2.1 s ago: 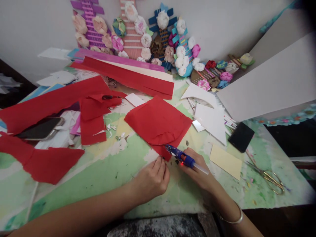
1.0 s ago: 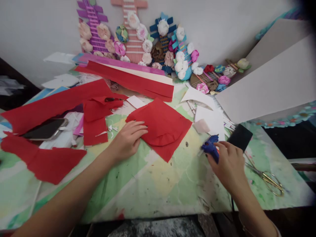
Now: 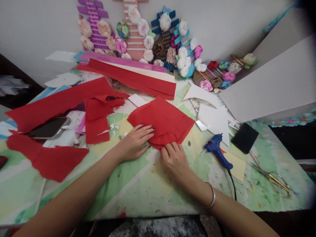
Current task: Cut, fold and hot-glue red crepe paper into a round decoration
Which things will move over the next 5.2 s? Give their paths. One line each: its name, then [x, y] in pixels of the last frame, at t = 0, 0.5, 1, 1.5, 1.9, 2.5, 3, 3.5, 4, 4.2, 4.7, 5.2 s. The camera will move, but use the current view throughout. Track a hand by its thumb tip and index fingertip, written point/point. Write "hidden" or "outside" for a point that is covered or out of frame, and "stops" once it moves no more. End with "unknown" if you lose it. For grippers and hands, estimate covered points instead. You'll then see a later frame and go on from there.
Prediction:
blue hot glue gun: [216, 149] [216, 149] [216, 149] [216, 149] [216, 149] [216, 149] [216, 149] [216, 149] [216, 147] [215, 146] [230, 154] [231, 148]
left hand: [149, 144]/[155, 136] [152, 144]/[155, 136] [151, 143]/[155, 136] [152, 141]/[155, 136] [154, 145]/[155, 136] [156, 147]/[155, 135] [158, 143]/[156, 134] [166, 142]/[168, 137] [164, 151]/[165, 154] [162, 155]/[164, 155] [159, 163]/[163, 161] [161, 166]/[166, 164]
right hand: [164, 151]/[164, 156] [166, 145]/[164, 148] [168, 142]/[165, 145] [168, 142]/[165, 145] [168, 141]/[165, 144] [170, 145]/[167, 147] [169, 140]/[166, 142] [168, 142]/[164, 143] [215, 154]/[221, 149] [215, 154]/[218, 149] [227, 165]/[228, 158] [216, 155]/[224, 156]

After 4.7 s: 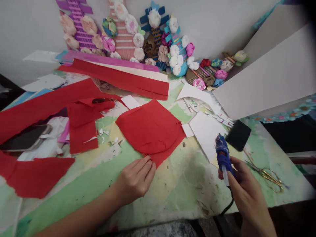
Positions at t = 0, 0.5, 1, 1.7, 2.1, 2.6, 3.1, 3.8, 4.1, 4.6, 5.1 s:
blue hot glue gun: [223, 154] [224, 148] [219, 143] [192, 133] [168, 160] [165, 162] [173, 163] [189, 160] [193, 157] [193, 153] [192, 152]
left hand: [150, 170]/[155, 166] [153, 173]/[158, 170] [155, 174]/[159, 171] [157, 175]/[157, 178] [158, 178]/[156, 183] [159, 181]/[156, 186] [158, 180]/[156, 183] [156, 174]/[159, 175] [153, 154]/[158, 157] [153, 140]/[155, 143] [154, 140]/[155, 142]
right hand: [221, 166]/[222, 158] [209, 156]/[218, 156] [212, 150]/[215, 149] [187, 140]/[188, 140] [166, 167]/[171, 167] [164, 169]/[171, 168] [171, 169]/[176, 169] [186, 167]/[192, 169] [188, 163]/[192, 163] [187, 159]/[187, 156] [186, 159]/[185, 155]

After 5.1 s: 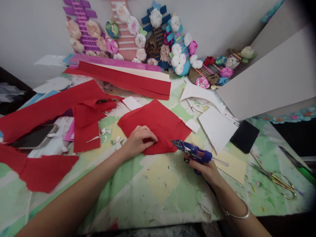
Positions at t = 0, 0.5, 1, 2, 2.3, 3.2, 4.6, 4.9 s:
blue hot glue gun: [195, 153] [200, 152] [199, 152] [199, 153] [198, 153] [174, 145] [195, 145] [209, 140]
left hand: [156, 140]/[157, 142] [166, 154]/[166, 129] [162, 146]/[164, 128] [151, 151]/[146, 151] [150, 149]/[146, 150] [149, 144]/[148, 147] [148, 136]/[142, 139] [146, 132]/[143, 133]
right hand: [187, 160]/[187, 156] [191, 158]/[190, 154] [191, 159]/[190, 156] [190, 159]/[189, 156] [189, 159]/[189, 157] [170, 153]/[172, 152] [189, 153]/[188, 148] [200, 146]/[199, 141]

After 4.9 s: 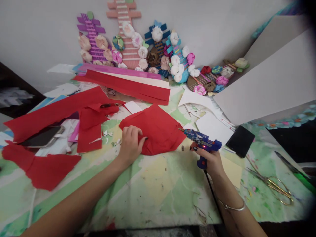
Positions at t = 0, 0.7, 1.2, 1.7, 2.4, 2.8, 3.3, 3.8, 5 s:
blue hot glue gun: [203, 143] [202, 138] [204, 139] [171, 161] [158, 165] [158, 166] [165, 165] [177, 164] [183, 161]
rounded red crepe paper piece: [153, 130] [152, 130] [150, 131] [142, 136] [139, 135] [140, 135] [140, 136] [141, 135] [142, 133]
left hand: [145, 135]/[143, 135] [173, 148]/[173, 148] [162, 155]/[163, 155] [139, 169]/[145, 167] [135, 173]/[138, 176] [135, 174]/[137, 177] [136, 171]/[136, 174] [135, 161]/[136, 165] [135, 155]/[133, 157]
right hand: [195, 148]/[195, 144] [197, 142]/[197, 134] [196, 142]/[197, 135] [169, 168]/[172, 167] [158, 173]/[161, 171] [157, 174]/[162, 170] [164, 173]/[165, 171] [174, 171]/[176, 170] [176, 168]/[180, 168]

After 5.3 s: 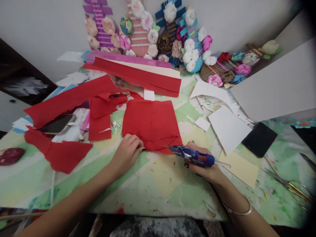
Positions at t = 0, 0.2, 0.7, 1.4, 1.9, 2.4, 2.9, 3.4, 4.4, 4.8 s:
blue hot glue gun: [195, 157] [194, 158] [198, 155] [176, 164] [176, 167] [188, 166] [199, 165] [201, 143] [201, 145] [201, 145]
left hand: [143, 146]/[142, 149] [142, 145]/[141, 147] [155, 151]/[154, 148] [148, 160]/[148, 164] [148, 160]/[148, 163] [150, 160]/[148, 163] [150, 157]/[148, 159] [149, 154]/[147, 157] [150, 154]/[151, 155] [156, 152]/[156, 152]
right hand: [187, 163]/[190, 164] [187, 164]/[191, 164] [189, 161]/[194, 160] [175, 171]/[174, 170] [174, 174]/[178, 173] [184, 172]/[190, 172] [196, 169]/[199, 169] [201, 153]/[205, 144] [168, 146]/[166, 149] [167, 145]/[164, 147]

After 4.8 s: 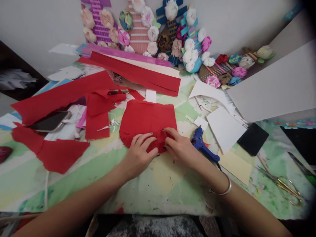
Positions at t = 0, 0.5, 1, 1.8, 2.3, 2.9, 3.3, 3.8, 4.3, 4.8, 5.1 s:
blue hot glue gun: [201, 144] [201, 144] [201, 144] [201, 144] [201, 144] [199, 143] [214, 150] [218, 170] [226, 167] [221, 172] [188, 175]
rounded red crepe paper piece: [149, 126] [149, 126] [149, 126] [157, 129] [158, 134] [155, 134] stops
small white square card: [201, 123] [201, 123] [201, 123] [201, 123] [201, 123] [201, 123] [195, 131] [174, 152] [179, 185] [170, 198] [109, 159]
left hand: [156, 151]/[156, 151] [156, 149]/[156, 146] [150, 145]/[156, 141] [150, 134]/[154, 133] [147, 137]/[146, 140] [165, 172]/[167, 168] [160, 175]/[164, 174] [165, 162]/[163, 142] [175, 190]/[180, 173] [168, 209]/[176, 182] [116, 165]/[113, 150]
right hand: [167, 144]/[164, 146] [166, 144]/[164, 145] [167, 146]/[167, 144] [173, 161]/[172, 165] [194, 157]/[191, 156] [200, 150]/[202, 141] [216, 162]/[213, 151] [230, 182]/[208, 179] [234, 176]/[214, 170] [219, 179]/[206, 174] [188, 183]/[188, 182]

